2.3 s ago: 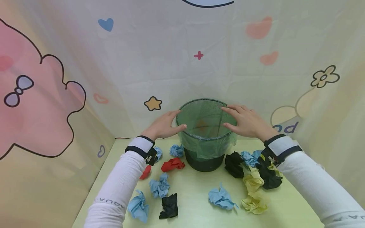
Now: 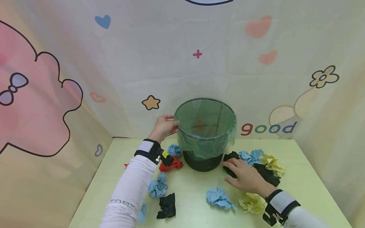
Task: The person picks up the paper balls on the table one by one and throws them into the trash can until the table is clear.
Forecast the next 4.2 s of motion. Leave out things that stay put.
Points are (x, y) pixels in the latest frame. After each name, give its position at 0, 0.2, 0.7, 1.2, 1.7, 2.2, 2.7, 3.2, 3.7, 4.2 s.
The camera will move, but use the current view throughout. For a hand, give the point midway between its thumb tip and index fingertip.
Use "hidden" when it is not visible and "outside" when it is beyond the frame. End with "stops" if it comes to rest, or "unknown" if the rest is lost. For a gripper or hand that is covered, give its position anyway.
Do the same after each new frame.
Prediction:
crumpled blue paper ball: (220, 198) (220, 198) (220, 198) (214, 198) (213, 199) (214, 199) (215, 191) (210, 184) (203, 179) (197, 172)
right hand: (223, 168) (220, 174) (211, 189) (210, 196) (210, 198) (212, 196) (212, 189) (208, 185) (202, 180) (198, 174)

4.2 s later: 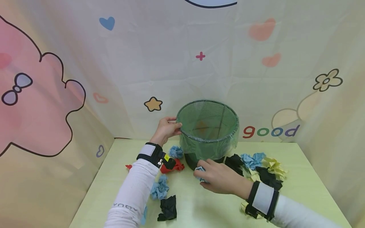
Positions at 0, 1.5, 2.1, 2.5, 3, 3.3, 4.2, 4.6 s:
crumpled blue paper ball: (200, 174) (197, 137) (202, 119) (206, 113) (210, 114) (211, 116) hidden hidden
right hand: (200, 176) (194, 139) (198, 123) (202, 116) (206, 116) (207, 116) (208, 119) (211, 118)

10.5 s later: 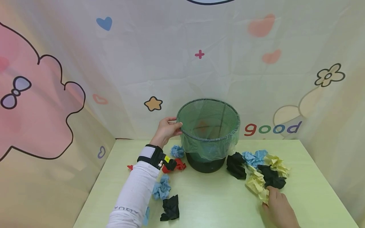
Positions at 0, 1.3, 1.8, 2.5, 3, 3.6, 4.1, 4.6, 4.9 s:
crumpled yellow paper ball: (265, 197) (259, 156) (258, 145) (253, 127) (247, 115) (234, 109) (224, 109) (216, 110) (216, 112)
right hand: (263, 191) (258, 155) (257, 145) (252, 128) (248, 119) (234, 113) (225, 112) (217, 113) (216, 114)

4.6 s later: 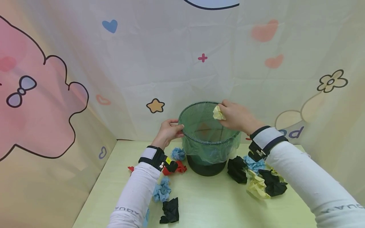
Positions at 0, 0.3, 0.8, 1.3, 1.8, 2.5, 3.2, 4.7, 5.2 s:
crumpled yellow paper ball: (218, 113) (218, 114) (218, 116) (219, 128) hidden hidden hidden hidden hidden
crumpled yellow paper ball: (258, 186) (258, 186) (258, 186) (258, 186) (258, 186) (258, 186) (258, 186) (252, 191) (251, 193)
right hand: (219, 116) (217, 116) (216, 118) (214, 119) (226, 119) (245, 128) (242, 154) (247, 187) (247, 188)

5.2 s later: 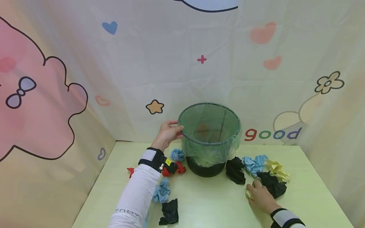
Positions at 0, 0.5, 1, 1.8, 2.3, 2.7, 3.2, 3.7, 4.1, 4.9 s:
crumpled yellow paper ball: (250, 193) (249, 185) (251, 172) (253, 155) (254, 145) (253, 135) (247, 122) (235, 116) (228, 114) (218, 114)
right hand: (246, 189) (246, 182) (248, 169) (249, 153) (250, 143) (250, 135) (243, 122) (233, 117) (226, 116) (217, 116)

